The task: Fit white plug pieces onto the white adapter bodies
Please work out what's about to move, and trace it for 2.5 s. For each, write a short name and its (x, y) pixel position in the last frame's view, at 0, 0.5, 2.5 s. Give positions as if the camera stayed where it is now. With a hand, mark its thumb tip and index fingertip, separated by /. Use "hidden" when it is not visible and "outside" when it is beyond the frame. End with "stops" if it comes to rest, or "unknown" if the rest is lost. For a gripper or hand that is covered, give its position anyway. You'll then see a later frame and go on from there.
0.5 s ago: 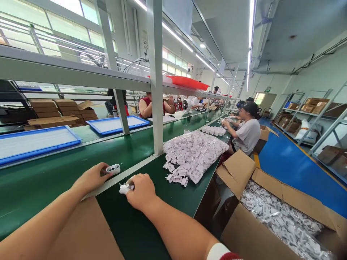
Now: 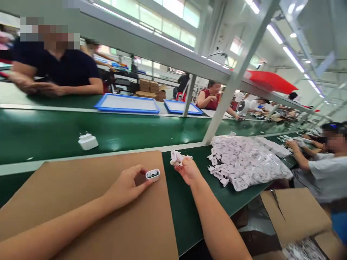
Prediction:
white adapter body: (153, 175) (143, 179) (130, 139)
white two-pin plug piece: (176, 157) (153, 172) (130, 135)
right hand: (175, 155)/(175, 155) (156, 172)/(152, 167) (180, 163)/(181, 158)

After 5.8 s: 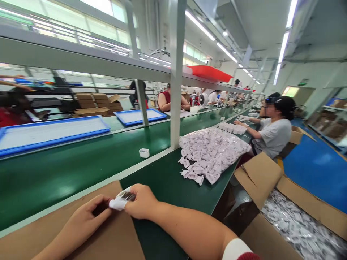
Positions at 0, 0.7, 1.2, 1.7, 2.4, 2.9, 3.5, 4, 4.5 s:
white two-pin plug piece: (121, 199) (113, 215) (100, 200) outside outside outside (29, 219) (28, 186) (28, 186)
white adapter body: (144, 153) (131, 159) (104, 212) (84, 240) (72, 246) (68, 256) (51, 219) (37, 191) (37, 191)
white two-pin plug piece: hidden hidden hidden hidden hidden hidden hidden (145, 180) (128, 198)
left hand: (115, 206)/(115, 207) (136, 163)/(134, 153) (119, 208)/(120, 201) (120, 223)/(117, 223) (121, 225)/(117, 225) (121, 227)/(121, 217) unknown
right hand: (107, 212)/(116, 201) (112, 228)/(107, 221) (126, 182)/(130, 180) (124, 212)/(111, 216) (128, 213)/(113, 220) (116, 222)/(112, 217) (172, 168)/(173, 162) (147, 184)/(140, 178) (127, 201)/(122, 187)

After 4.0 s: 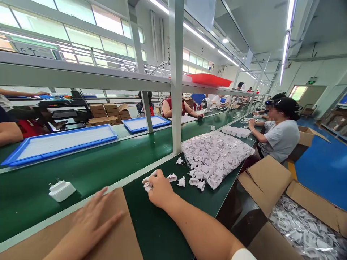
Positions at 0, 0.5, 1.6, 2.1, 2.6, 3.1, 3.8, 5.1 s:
white two-pin plug piece: (147, 186) (131, 204) (127, 211) (129, 209) (131, 206) (130, 205) (129, 207) (128, 208)
left hand: (116, 208)/(111, 190) (122, 215)/(125, 205) (121, 215)/(123, 212) (121, 219)/(128, 213) (121, 218)/(126, 213) (119, 219)/(126, 212) (119, 220)/(126, 213) (118, 222)/(123, 216)
right hand: (149, 189)/(143, 183) (129, 206)/(125, 193) (121, 211)/(119, 207) (123, 207)/(120, 205) (131, 202)/(125, 202) (131, 199)/(125, 201) (132, 202)/(124, 205) (133, 205)/(124, 207)

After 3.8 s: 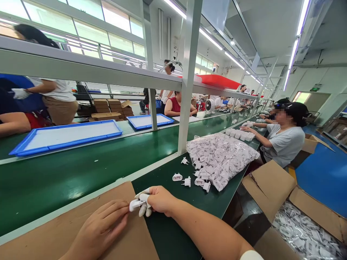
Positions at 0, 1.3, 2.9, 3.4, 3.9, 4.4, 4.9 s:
white two-pin plug piece: (137, 204) (136, 205) hidden hidden (126, 211) (140, 217) (140, 208)
white adapter body: hidden hidden (172, 150) (172, 150) (172, 150) (172, 150) (139, 161)
right hand: (139, 198)/(132, 201) (140, 202)/(131, 203) (135, 195)/(138, 188) (140, 195)/(139, 178) (124, 214)/(126, 207) (146, 219)/(140, 218) (144, 210)/(139, 208)

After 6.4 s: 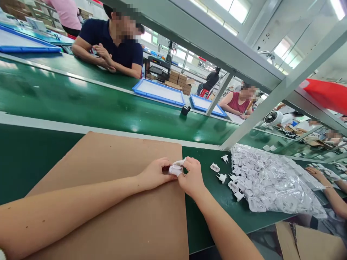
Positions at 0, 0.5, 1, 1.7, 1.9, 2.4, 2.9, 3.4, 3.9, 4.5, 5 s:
white two-pin plug piece: (178, 166) (180, 155) (163, 123) (151, 116) stops
white adapter body: (174, 170) (181, 159) (164, 127) (150, 122) stops
left hand: (178, 177)/(175, 174) (178, 160)/(175, 159) (166, 131)/(161, 121) (183, 174)/(182, 171) (183, 175)/(181, 172) (180, 174)/(183, 174) (180, 174)/(183, 174) (179, 174)/(181, 175) (175, 174)/(182, 175) (174, 175)/(183, 175) (180, 173)/(181, 175)
right hand: (180, 173)/(176, 171) (181, 165)/(184, 155) (184, 164)/(182, 157) (185, 170)/(182, 157) (184, 171)/(180, 158) (184, 171)/(179, 160) (182, 171)/(178, 161) stops

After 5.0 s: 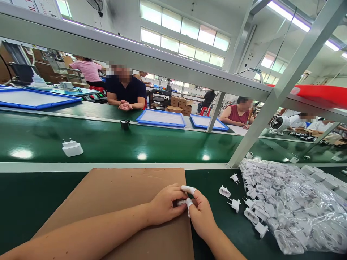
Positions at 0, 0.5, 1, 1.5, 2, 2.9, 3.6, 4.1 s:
white two-pin plug piece: (224, 191) (224, 191) (224, 191) (208, 190) (200, 190) (199, 194) (212, 180) (200, 196)
white adapter body: (249, 155) (249, 155) (249, 155) (249, 155) (249, 155) (249, 155) (200, 156) (177, 200)
left hand: (184, 204)/(186, 206) (184, 205)/(184, 207) (186, 201)/(190, 198) (187, 201)/(188, 201) (188, 199)/(188, 195) (192, 184)/(188, 186) (201, 161)/(195, 154) (184, 204)/(176, 192)
right hand: (185, 203)/(180, 188) (186, 203)/(180, 189) (202, 192)/(196, 179) (209, 195)/(205, 186) (191, 194)/(196, 189) (198, 203)/(196, 192) (209, 178)/(208, 175) (196, 191)/(196, 184)

